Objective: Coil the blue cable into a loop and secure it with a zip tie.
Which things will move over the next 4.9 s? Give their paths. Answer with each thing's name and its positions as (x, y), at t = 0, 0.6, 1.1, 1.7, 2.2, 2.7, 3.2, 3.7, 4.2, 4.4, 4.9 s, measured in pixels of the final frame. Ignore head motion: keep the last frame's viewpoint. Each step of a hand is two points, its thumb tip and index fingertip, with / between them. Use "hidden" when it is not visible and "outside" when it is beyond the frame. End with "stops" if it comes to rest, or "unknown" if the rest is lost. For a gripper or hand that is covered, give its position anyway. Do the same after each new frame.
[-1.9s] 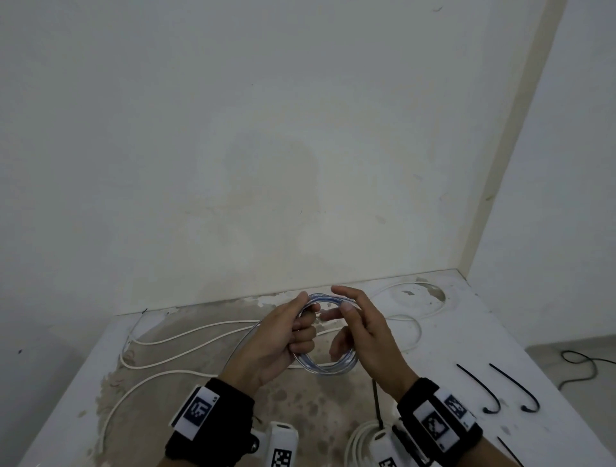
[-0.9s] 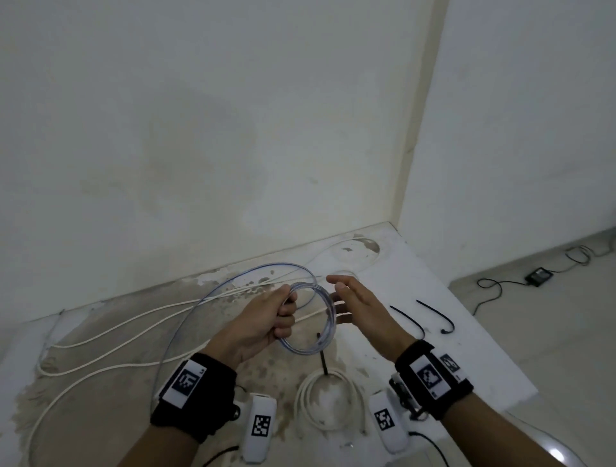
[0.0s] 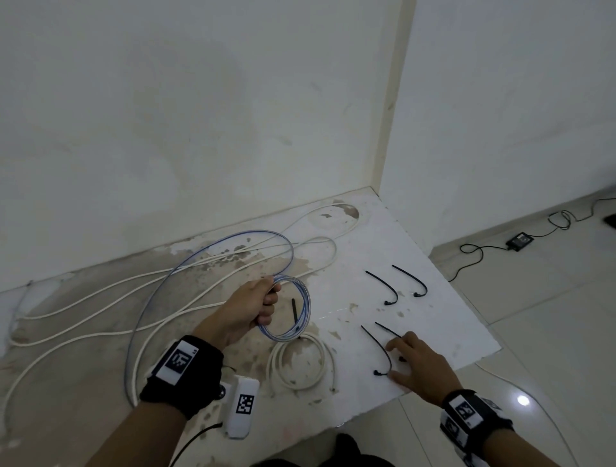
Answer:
pale blue coiled cable: (285, 309) (271, 302) (266, 285) (256, 281) (255, 279) (261, 284) (266, 291) (266, 291) (263, 293) (262, 293) (258, 290)
black zip tie: (379, 348) (326, 299) (254, 258) (237, 259) (230, 245) (251, 240) (257, 242) (258, 240) (257, 245) (257, 251) (257, 245)
left hand: (270, 276)/(277, 292) (252, 269)/(266, 286) (247, 253)/(263, 274) (231, 251)/(227, 252) (231, 246)/(243, 242) (238, 244)/(258, 239) (241, 247)/(263, 240) (242, 247)/(263, 238) (240, 248)/(261, 239) (238, 252)/(259, 242) (237, 247)/(260, 245)
right hand: (387, 375)/(386, 352) (345, 308)/(341, 309) (283, 274)/(276, 272) (254, 267)/(246, 267) (257, 253)/(248, 250) (264, 236)/(254, 228) (267, 238)/(257, 226) (268, 236)/(260, 223) (265, 242)/(255, 237) (265, 248)/(254, 245) (268, 244)/(261, 235)

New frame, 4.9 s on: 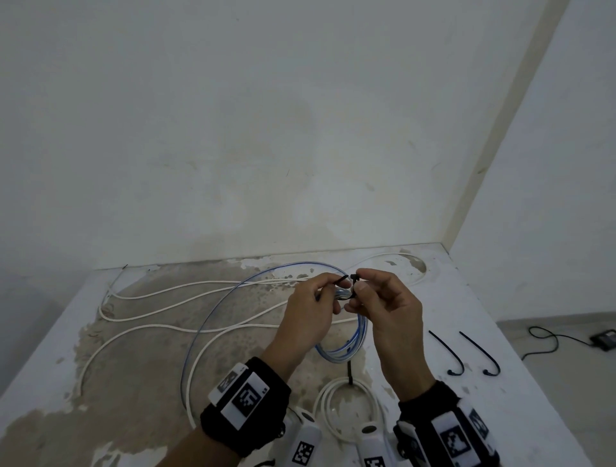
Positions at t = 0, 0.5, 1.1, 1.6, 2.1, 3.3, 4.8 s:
pale blue coiled cable: (342, 326) (334, 331) (336, 333) (344, 340) (354, 349) (353, 350) (309, 388)
black zip tie: (347, 283) (343, 287) (345, 293) (346, 301) (352, 296) (351, 283) (308, 325)
left hand: (329, 280)/(351, 284) (327, 287)/(348, 289) (330, 289)/(349, 287) (334, 293)/(354, 293) (348, 300)/(349, 305) (347, 293)/(341, 308) (304, 344)/(305, 357)
right hand: (363, 285)/(358, 275) (358, 288)/(352, 279) (357, 292)/(350, 285) (353, 292)/(349, 288) (354, 277)/(356, 278) (357, 259)/(358, 264) (333, 329)/(330, 334)

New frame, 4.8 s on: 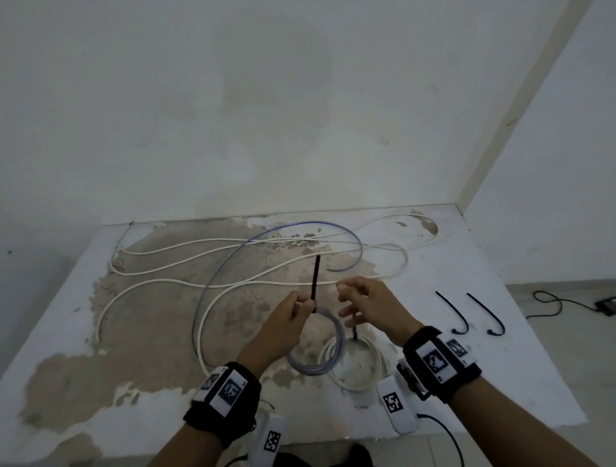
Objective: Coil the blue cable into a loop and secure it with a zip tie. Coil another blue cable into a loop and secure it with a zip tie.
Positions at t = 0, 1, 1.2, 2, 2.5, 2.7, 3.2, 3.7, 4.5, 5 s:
pale blue coiled cable: (316, 342) (293, 378) stops
blue cable: (262, 234) (262, 234) (262, 234) (250, 237) (248, 247) (261, 243) (266, 241) (279, 287) (305, 281) (294, 271)
black zip tie: (316, 282) (290, 331) stops
left hand: (311, 300)/(312, 312) (196, 346)/(202, 345) (181, 370)/(189, 358) (203, 369)/(191, 371) (168, 318)/(179, 324) (193, 329)/(201, 342) (193, 279)/(212, 285) (148, 224)/(162, 228) (203, 190)/(220, 194) (198, 167)/(214, 169)
right hand: (341, 287)/(338, 291) (349, 385)/(353, 353) (352, 386)/(354, 354) (356, 387)/(355, 354) (321, 345)/(333, 338) (283, 313)/(281, 307) (218, 308)/(210, 287) (294, 296)/(299, 300) (329, 261)/(327, 258) (290, 286)/(290, 281)

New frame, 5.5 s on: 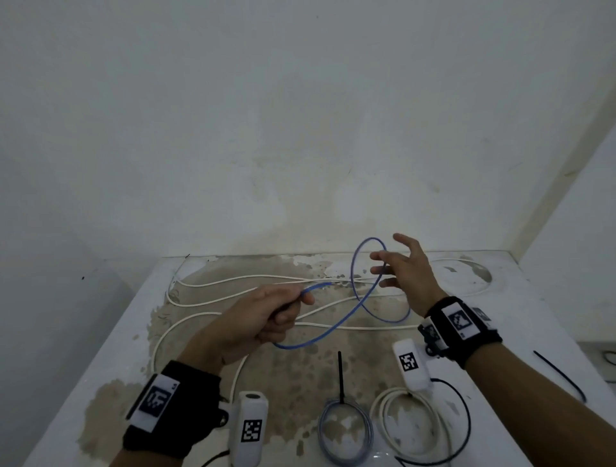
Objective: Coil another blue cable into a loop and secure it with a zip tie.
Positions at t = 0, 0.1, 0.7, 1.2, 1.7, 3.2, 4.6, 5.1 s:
blue cable: (361, 294) (358, 289) (328, 265) (355, 279) (356, 292) (359, 312) (364, 309) (349, 278)
left hand: (299, 287)/(312, 305) (305, 296)/(318, 315) (326, 267)/(346, 276) (333, 276)/(351, 291) (318, 292)/(335, 294) (316, 227)/(314, 249) (378, 268)/(387, 298) (346, 239)/(357, 240)
right hand: (382, 251)/(386, 240) (378, 245)/(378, 235) (367, 219)/(348, 219) (375, 224)/(366, 223) (394, 234)/(390, 225) (415, 290)/(403, 292) (378, 229)/(381, 240) (396, 245)/(404, 255)

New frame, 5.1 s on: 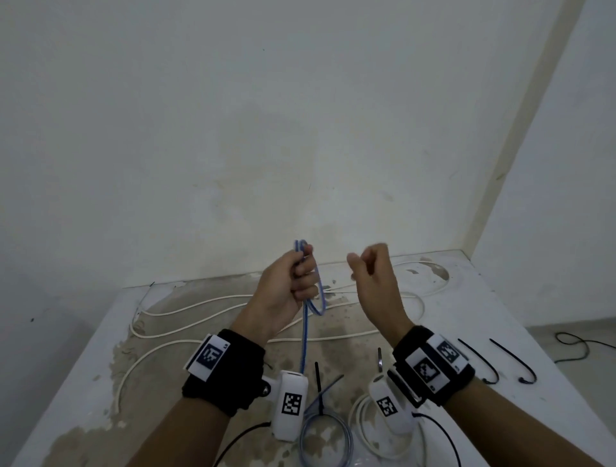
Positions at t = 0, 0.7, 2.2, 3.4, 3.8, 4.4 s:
blue cable: (310, 289) (288, 275) (314, 298) (322, 308) (326, 315) (328, 329)
left hand: (304, 252)/(314, 252) (263, 242)/(275, 247) (294, 280)/(311, 286) (289, 284)/(299, 300) (301, 286)/(316, 298) (315, 286)/(320, 290)
right hand: (351, 253)/(359, 262) (347, 320)/(349, 315) (306, 321)/(309, 310) (360, 302)/(347, 285) (356, 297)/(343, 275) (348, 305)/(331, 283)

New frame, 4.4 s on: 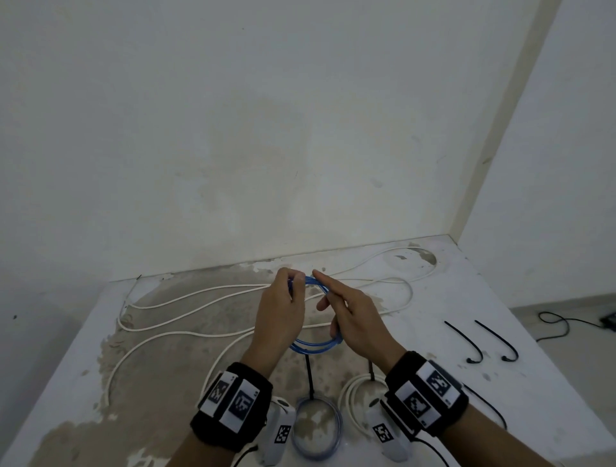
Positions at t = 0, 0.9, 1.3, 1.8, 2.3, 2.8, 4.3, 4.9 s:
blue cable: (315, 316) (333, 311) (332, 303) (346, 336) (378, 331) (396, 349) (358, 313) (360, 331)
black zip tie: (488, 404) (488, 404) (488, 404) hidden hidden hidden (375, 308) (351, 275)
left hand: (300, 274)/(306, 277) (307, 279)/(328, 276) (300, 286)/(319, 275) (334, 279)/(349, 304) (353, 275)/(368, 286) (393, 294)/(394, 316) (346, 271)/(353, 298) (348, 279)/(350, 259)
right hand: (334, 291)/(316, 270) (354, 268)/(347, 273) (360, 265)/(342, 271) (349, 279)/(349, 291) (388, 286)/(386, 301) (401, 298)/(408, 310) (390, 304)/(380, 301) (371, 288)/(371, 279)

